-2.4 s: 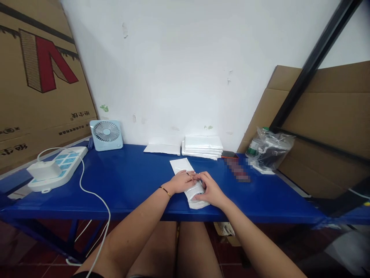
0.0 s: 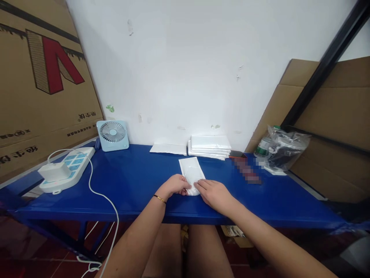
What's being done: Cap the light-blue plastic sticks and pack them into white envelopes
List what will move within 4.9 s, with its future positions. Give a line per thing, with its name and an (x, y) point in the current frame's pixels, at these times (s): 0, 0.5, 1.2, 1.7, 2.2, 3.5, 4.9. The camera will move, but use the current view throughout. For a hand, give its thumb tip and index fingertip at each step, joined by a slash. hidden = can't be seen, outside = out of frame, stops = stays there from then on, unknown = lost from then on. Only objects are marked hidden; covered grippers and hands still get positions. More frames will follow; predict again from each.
white padded envelope: (192, 175) (202, 137) (208, 139) stops
white padded envelope: (169, 149) (169, 149) (169, 149) (167, 149) (181, 167) (175, 149) (162, 158)
left hand: (192, 188)/(188, 189) (170, 161)/(174, 164) (175, 162)/(179, 164) (170, 164)/(168, 164) (174, 158)/(166, 154) (175, 132)/(165, 126) (177, 175)/(177, 174)
right hand: (201, 192)/(192, 186) (222, 138)/(220, 139) (212, 132)/(212, 128) (181, 152)/(181, 153) (208, 183)/(199, 171) (199, 182)/(197, 172) (211, 182)/(206, 173)

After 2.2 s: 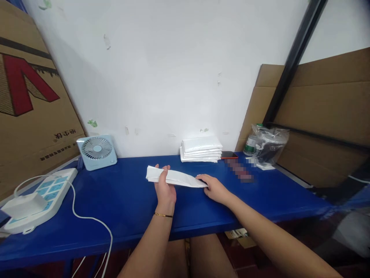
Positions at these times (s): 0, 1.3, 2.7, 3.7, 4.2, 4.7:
white padded envelope: (175, 178) (167, 160) (155, 169) stops
left hand: (166, 169)/(158, 165) (164, 143)/(154, 137) (173, 186)/(173, 184) (187, 182)/(185, 182) (185, 175)/(184, 176) (190, 181)/(188, 182)
right hand: (205, 190)/(195, 178) (195, 190)/(192, 180) (208, 188)/(201, 179) (195, 182)/(196, 181) (206, 172)/(206, 172) (203, 180)/(204, 180)

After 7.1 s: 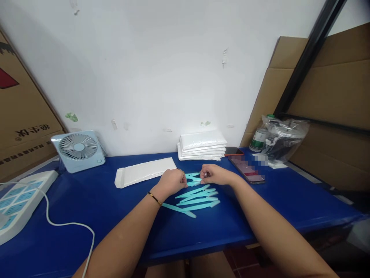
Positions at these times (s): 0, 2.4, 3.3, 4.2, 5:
left hand: (185, 185)/(184, 186) (194, 177)/(194, 173) (196, 186)/(194, 188) (190, 184)/(188, 185) (191, 182)/(189, 183)
right hand: (202, 183)/(203, 180) (207, 180)/(207, 178) (209, 187)/(209, 185) (210, 186)/(212, 184) (211, 180)/(211, 181)

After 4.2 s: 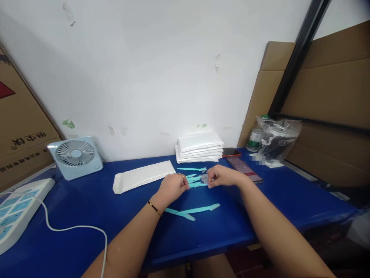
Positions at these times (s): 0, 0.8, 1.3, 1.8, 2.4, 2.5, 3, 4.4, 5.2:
light-blue plastic stick: (179, 213) (179, 213) (186, 199) (183, 182) (185, 170) (185, 171) hidden hidden hidden
light-blue plastic stick: (191, 169) (191, 169) (191, 169) (191, 169) (191, 169) (191, 169) (191, 169) (182, 169) (183, 168)
left hand: (189, 186)/(187, 187) (189, 185)/(188, 185) (184, 202)/(183, 202) (188, 181)/(185, 182) (183, 174)/(182, 173) (184, 174)/(184, 174) (191, 188)/(191, 186) (180, 170)/(180, 174) (180, 171)/(180, 171)
right hand: (208, 188)/(210, 186) (209, 181)/(209, 183) (205, 176)/(202, 176) (202, 172)/(200, 171) (203, 165)/(202, 165) (202, 166)/(201, 166) (203, 167)/(203, 169) (205, 173)/(201, 172) (201, 164)/(202, 163)

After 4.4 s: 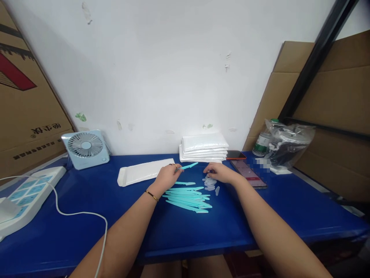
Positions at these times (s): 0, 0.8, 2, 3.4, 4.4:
left hand: (183, 169)/(183, 172) (182, 169)/(182, 169) (186, 189)/(186, 189) (184, 177)/(184, 178) (182, 179)/(181, 180)
right hand: (207, 174)/(204, 173) (204, 164)/(205, 164) (211, 183)/(209, 181) (199, 177)/(198, 175) (204, 178)/(204, 178)

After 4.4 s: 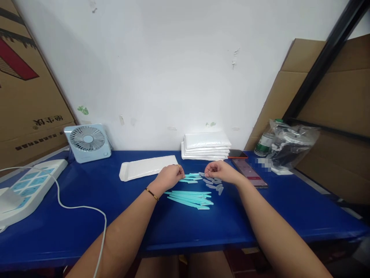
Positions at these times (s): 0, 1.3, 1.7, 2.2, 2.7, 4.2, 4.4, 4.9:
left hand: (184, 177)/(182, 177) (184, 178)/(183, 182) (184, 178)/(182, 182) (184, 175)/(184, 176) (188, 184)/(186, 188) (187, 181)/(185, 183) (187, 180)/(185, 183) (192, 181)/(190, 168)
right hand: (206, 176)/(206, 176) (212, 180)/(212, 177) (211, 181)/(211, 179) (205, 175)/(205, 173) (206, 178)/(207, 178) (211, 187)/(211, 184) (211, 186)/(211, 184) (210, 177)/(207, 175)

